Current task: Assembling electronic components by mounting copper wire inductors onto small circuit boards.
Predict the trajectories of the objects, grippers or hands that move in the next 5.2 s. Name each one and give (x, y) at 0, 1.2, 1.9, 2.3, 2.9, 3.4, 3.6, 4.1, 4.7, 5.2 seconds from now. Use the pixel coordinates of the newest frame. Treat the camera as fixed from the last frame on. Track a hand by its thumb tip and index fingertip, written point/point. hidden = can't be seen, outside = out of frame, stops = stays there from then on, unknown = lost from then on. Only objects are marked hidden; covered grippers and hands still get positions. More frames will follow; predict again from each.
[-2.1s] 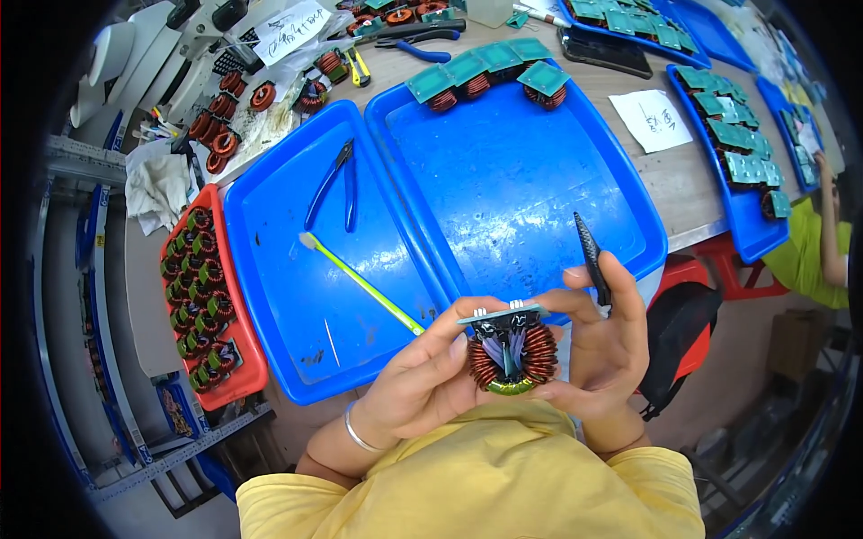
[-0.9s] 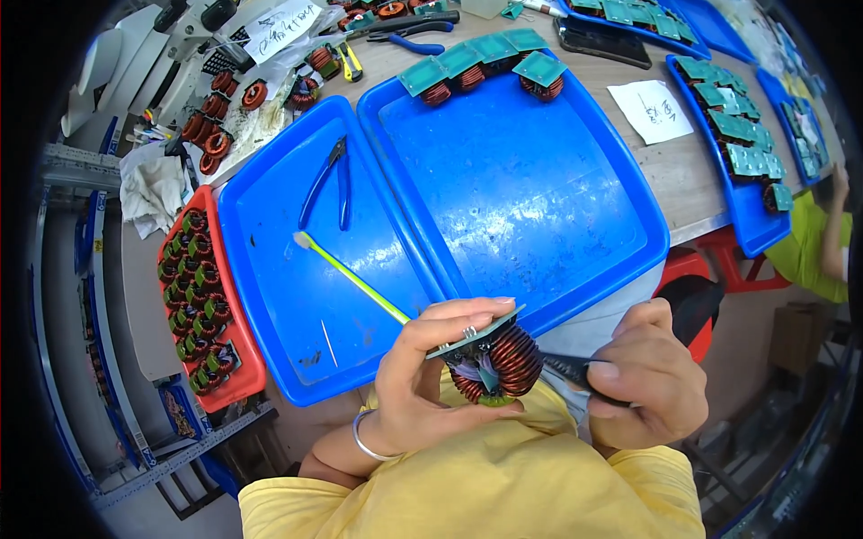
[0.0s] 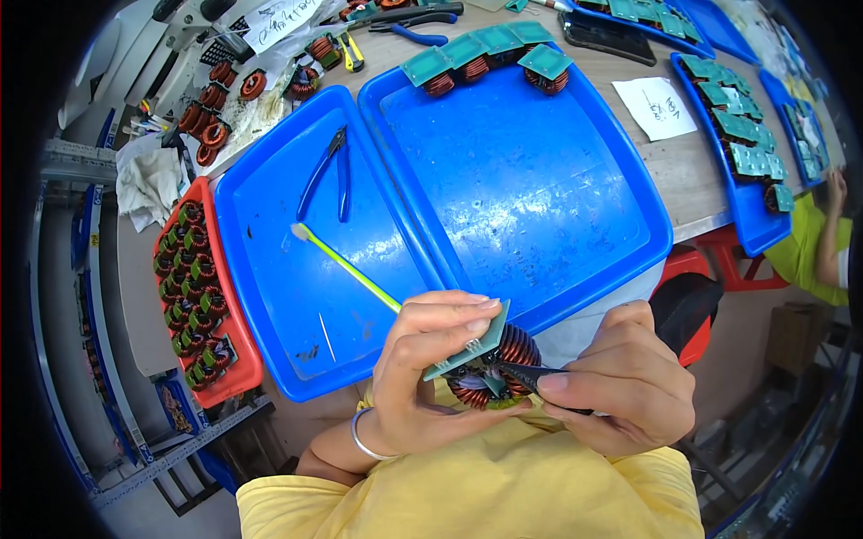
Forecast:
black tweezers: (537, 380) (535, 364) (529, 364) (527, 363) (528, 364) (524, 361) (523, 357) (526, 359) (520, 354) (566, 266)
left hand: (525, 400)/(487, 325) (521, 397)/(484, 320) (520, 400)/(479, 329) (517, 397)/(477, 321) (517, 403)/(474, 324) (515, 396)/(471, 326) (509, 394)/(473, 330) (511, 391)/(474, 329) (511, 392)/(476, 327) (506, 412)/(474, 310)
right hand: (537, 399)/(549, 373) (542, 387)/(545, 361) (536, 386)/(540, 362) (531, 383)/(540, 359) (532, 389)/(539, 363) (525, 385)/(536, 359) (524, 379)/(533, 356) (529, 381)/(532, 358) (527, 382)/(526, 355) (533, 370)/(574, 264)

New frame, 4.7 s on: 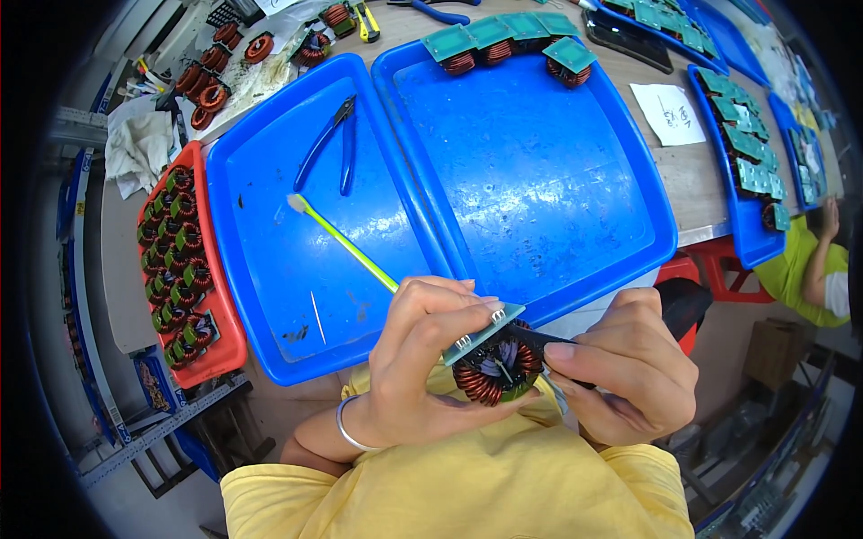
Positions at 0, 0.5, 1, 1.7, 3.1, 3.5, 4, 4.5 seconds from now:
copper coil inductor on green circuit board: (494, 358) (506, 344) (495, 337) (521, 356) (517, 360) (519, 366) (522, 376) (526, 366)
black tweezers: (543, 346) (591, 259) (581, 265) (605, 275) (610, 272) (615, 272) (628, 286) (633, 275)
left hand: (519, 385)/(497, 315) (516, 405)/(495, 297) (501, 399)/(488, 279) (510, 405)/(482, 310) (508, 431)/(481, 304) (504, 431)/(486, 312) (508, 426)/(495, 316) (503, 441)/(480, 306)
right hand: (545, 375)/(555, 348) (549, 363)/(601, 258) (541, 394)/(588, 255) (516, 398)/(610, 261) (519, 410)/(616, 260) (523, 423)/(624, 260) (526, 425)/(631, 271) (521, 425)/(646, 264)

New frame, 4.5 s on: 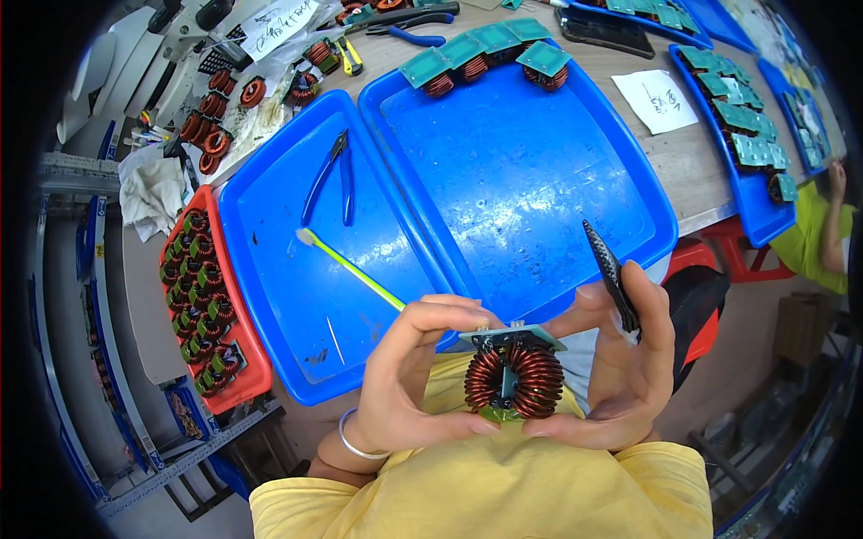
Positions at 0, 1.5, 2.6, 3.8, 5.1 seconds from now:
copper coil inductor on green circuit board: (514, 373) (497, 373) (492, 371) (489, 367) (483, 364)
black tweezers: (611, 276) (557, 361) (549, 357) (541, 355) (537, 353)
left hand: (499, 445)/(470, 320) (502, 426)/(450, 328) (507, 428)/(451, 336) (509, 416)/(460, 337) (505, 413)/(452, 336)
right hand: (517, 429)/(620, 264) (554, 386)/(572, 356) (547, 380)/(563, 350) (548, 379)/(554, 350) (546, 376)/(550, 347)

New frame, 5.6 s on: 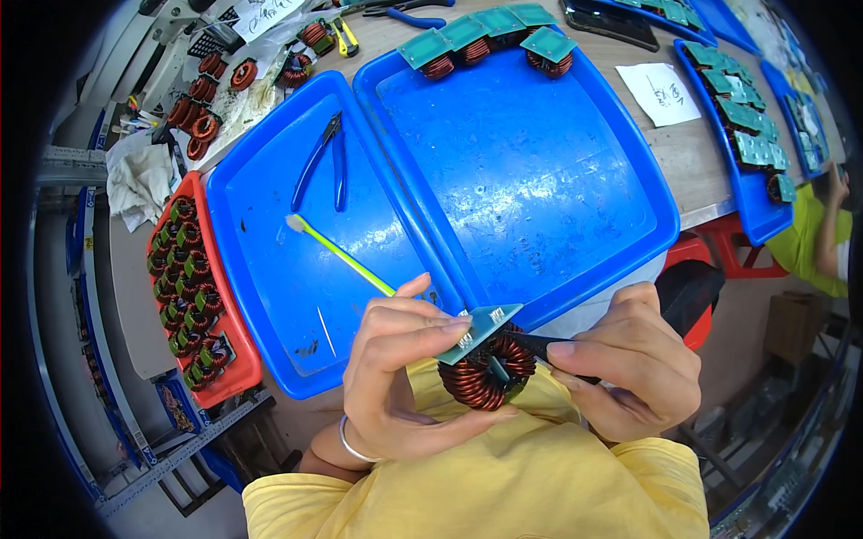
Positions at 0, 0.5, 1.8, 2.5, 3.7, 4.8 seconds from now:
black tweezers: (542, 348) (547, 348) (547, 349) (545, 347) (546, 264) (534, 363)
left hand: (505, 411)/(454, 331) (501, 411)/(446, 318) (489, 416)/(441, 313) (482, 424)/(436, 315) (484, 428)/(443, 303) (506, 415)/(462, 323)
right hand: (551, 372)/(559, 344) (553, 371)/(564, 344) (557, 374)/(564, 344) (556, 371)/(561, 339) (502, 412)/(554, 249) (533, 387)/(538, 363)

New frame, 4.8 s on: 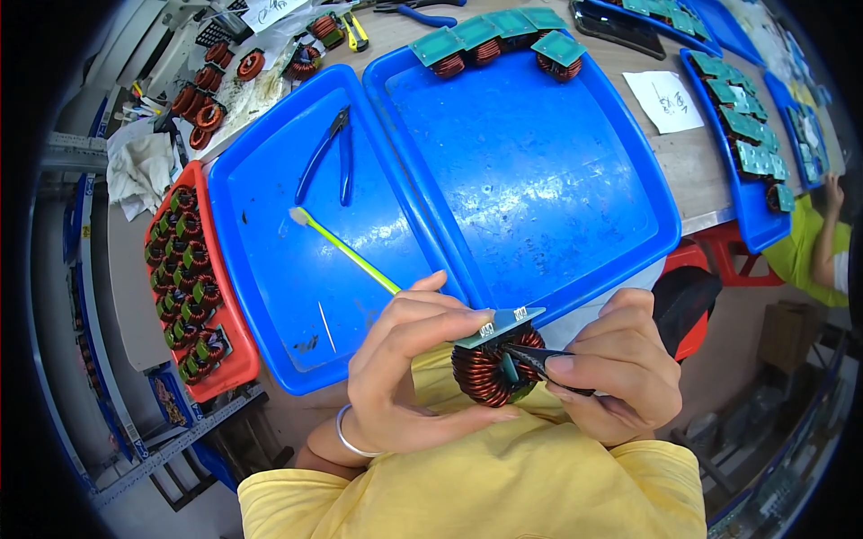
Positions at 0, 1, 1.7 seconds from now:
left hand: (511, 414)/(472, 320) (510, 391)/(480, 313) (508, 388)/(478, 306)

